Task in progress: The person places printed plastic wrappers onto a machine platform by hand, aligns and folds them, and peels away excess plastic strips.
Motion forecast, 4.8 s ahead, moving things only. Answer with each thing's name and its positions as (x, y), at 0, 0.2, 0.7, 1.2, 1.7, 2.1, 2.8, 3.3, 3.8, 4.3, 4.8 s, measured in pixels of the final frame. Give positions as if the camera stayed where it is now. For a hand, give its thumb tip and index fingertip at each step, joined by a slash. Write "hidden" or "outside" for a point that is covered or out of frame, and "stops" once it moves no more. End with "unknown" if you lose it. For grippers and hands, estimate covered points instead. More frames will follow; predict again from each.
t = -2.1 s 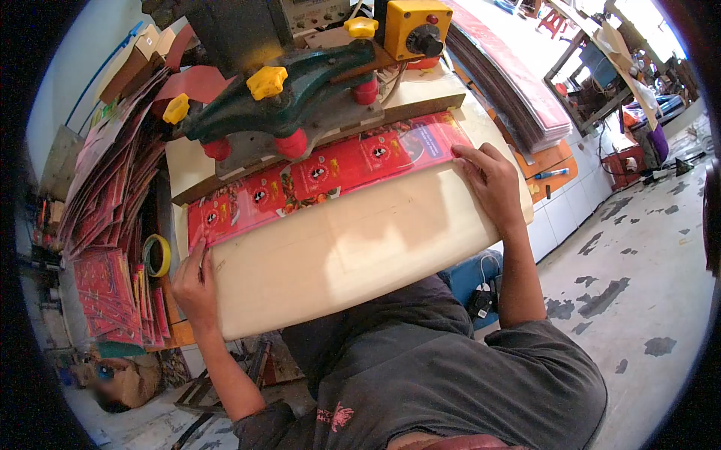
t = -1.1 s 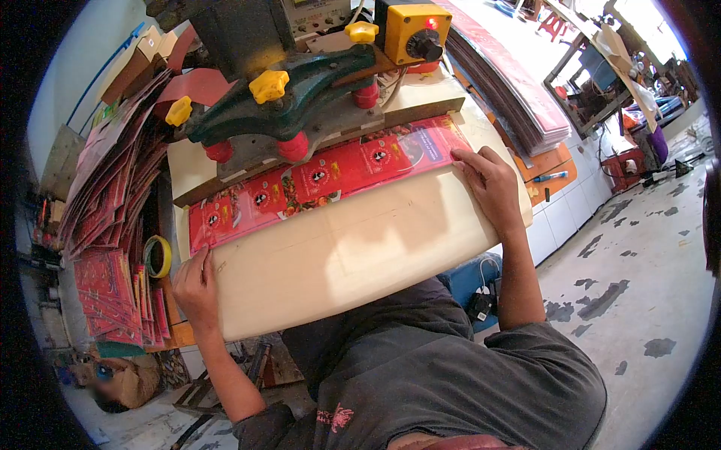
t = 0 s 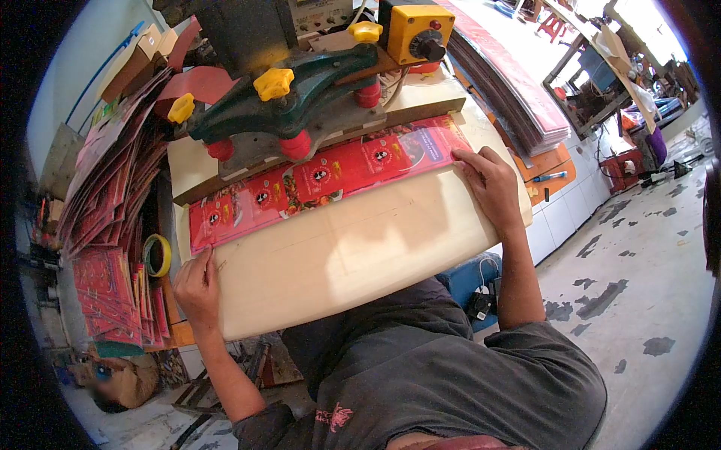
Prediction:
red printed plastic wrapper: (327, 177) (327, 176) (327, 177) (327, 177) (326, 176) (325, 175) (317, 180) (335, 217) (336, 228) (305, 251) (290, 263)
left hand: (209, 260)/(205, 248) (210, 260)/(206, 249) (210, 260)/(208, 251) (219, 256)/(204, 228) (225, 254)/(208, 225) (214, 248)/(191, 225) (191, 257)/(187, 238) (180, 255)/(174, 241) (165, 263)/(168, 261) (164, 267)/(168, 267) (184, 255)/(194, 264)
right hand: (462, 166)/(459, 155) (462, 166)/(459, 154) (462, 167)/(458, 154) (457, 166)/(460, 143) (452, 166)/(455, 147) (463, 156)/(465, 137) (480, 145)/(472, 134) (499, 144)/(490, 128) (494, 152)/(490, 154) (459, 165)/(472, 170) (292, 223)/(282, 209)

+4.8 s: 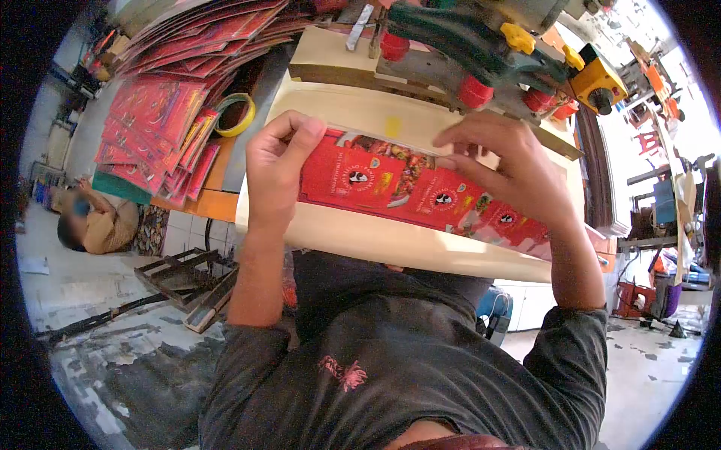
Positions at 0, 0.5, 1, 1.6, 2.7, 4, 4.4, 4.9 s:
red printed plastic wrapper: (434, 193) (434, 216) (441, 216) (452, 214) (491, 190) (407, 175) (395, 175) (380, 175)
thin clear plastic strip: hidden (354, 121) (357, 122) (349, 124) (354, 119) (501, 162) (587, 169) (508, 164)
left hand: (317, 121)/(318, 136) (342, 122)/(345, 133) (348, 130)/(354, 130) (348, 134)/(355, 133) (349, 133)/(354, 123) (242, 179)/(249, 171) (183, 182)/(187, 176) (186, 174)/(190, 169)
right hand: (454, 161)/(450, 145) (364, 120)/(371, 113) (371, 121)/(379, 115) (367, 122)/(370, 110) (360, 120)/(381, 101) (519, 198)/(526, 186) (648, 185)/(651, 183) (521, 191)/(524, 156)

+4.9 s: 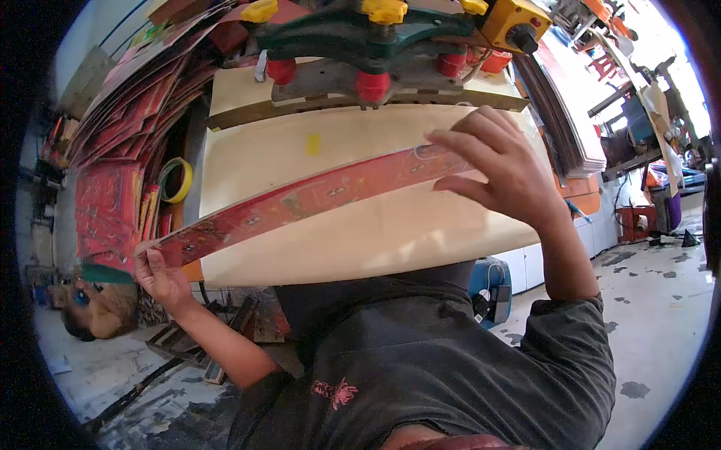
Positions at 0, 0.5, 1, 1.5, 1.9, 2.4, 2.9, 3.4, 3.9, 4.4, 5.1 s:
red printed plastic wrapper: (321, 193) (305, 199) (307, 194) (309, 199) (310, 198) (312, 195) (309, 195) (308, 195) (332, 203) (312, 208) (303, 190)
thin clear plastic strip: (426, 147) (412, 147) (417, 140) (414, 145) (418, 146) (417, 141) (420, 138) (424, 138) (505, 145) (615, 165) hidden
left hand: (148, 251)/(151, 246) (153, 250)/(154, 244) (150, 243)/(153, 238) (152, 247)/(154, 242) (157, 247)/(159, 242) (157, 247)/(158, 241) (154, 246)/(155, 242) (154, 250)/(152, 243) (147, 253)/(150, 249) (130, 257)/(132, 247) (149, 234)/(152, 222)
right hand: (452, 170)/(440, 132) (424, 159)/(419, 142) (435, 149)/(423, 131) (422, 155)/(422, 142) (417, 144)/(427, 136) (426, 167)/(427, 151) (430, 164)/(438, 149) (429, 152)/(440, 143) (513, 150)/(511, 127) (629, 164)/(631, 154) (518, 171)/(511, 156)

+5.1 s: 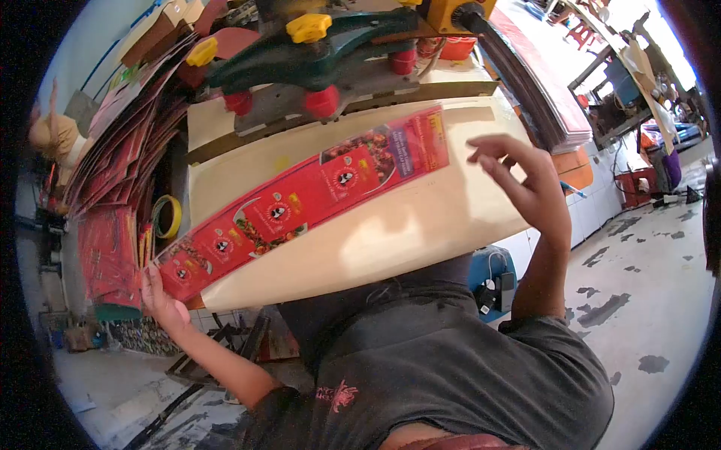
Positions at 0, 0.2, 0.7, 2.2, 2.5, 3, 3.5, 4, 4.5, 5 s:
red printed plastic wrapper: (287, 208) (290, 207) (306, 255) (87, 124) (117, 105) hidden hidden hidden hidden hidden
red printed plastic wrapper: (544, 73) (544, 73) (544, 73) (544, 73) (544, 73) (544, 73) (544, 73) (544, 73) (554, 64) (561, 58)
left hand: (149, 270)/(151, 258) (151, 267)/(153, 257) (148, 269)/(158, 269) (53, 169)/(54, 160) (94, 144)/(88, 145) (101, 149)/(95, 140) (117, 230)/(106, 210) (245, 251)/(241, 234) stops
right hand: (486, 160)/(477, 145) (467, 140)/(462, 131) (508, 145)/(484, 142) (420, 172)/(418, 179) (424, 173)/(421, 180) (453, 168)/(446, 169) (587, 123)/(597, 121) (585, 121)/(590, 128) (590, 117)/(587, 121) (591, 103)/(587, 99)

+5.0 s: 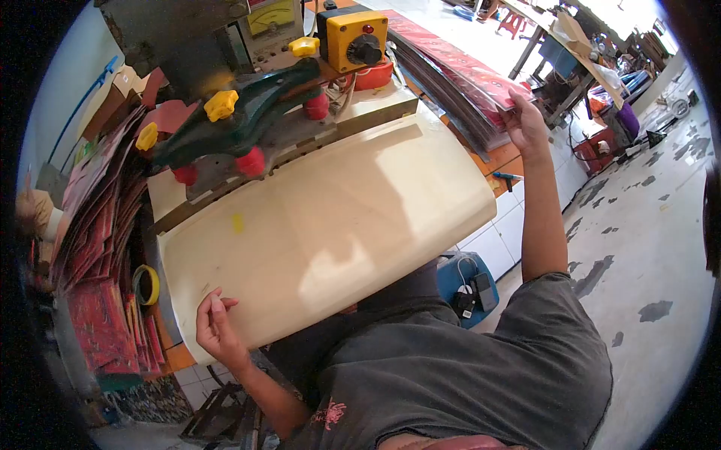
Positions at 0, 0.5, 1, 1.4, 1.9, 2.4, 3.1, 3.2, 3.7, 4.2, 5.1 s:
red printed plastic wrapper: (458, 58) (511, 57) (450, 89) (359, 212) (286, 233) (289, 230) (296, 240) (294, 242) (302, 229) (293, 226) (290, 202)
left hand: (213, 302)/(215, 291) (214, 304)/(217, 294) (222, 310)/(242, 272) (179, 323)/(184, 299) (163, 337)/(170, 337) (159, 332)/(164, 334) (160, 328)/(161, 326) (161, 328)/(163, 326) (161, 323)/(155, 313) (172, 287)/(163, 275) (173, 264)/(170, 261)
right hand: (516, 89)/(511, 87) (572, 133)/(564, 124) (572, 181)/(566, 172) (529, 154)/(511, 142) (454, 136)/(439, 140) (448, 139)/(431, 140) (463, 141)/(448, 135) (467, 142)/(452, 135) (455, 143)/(446, 140) (417, 164)/(413, 148) (406, 142)/(404, 135)

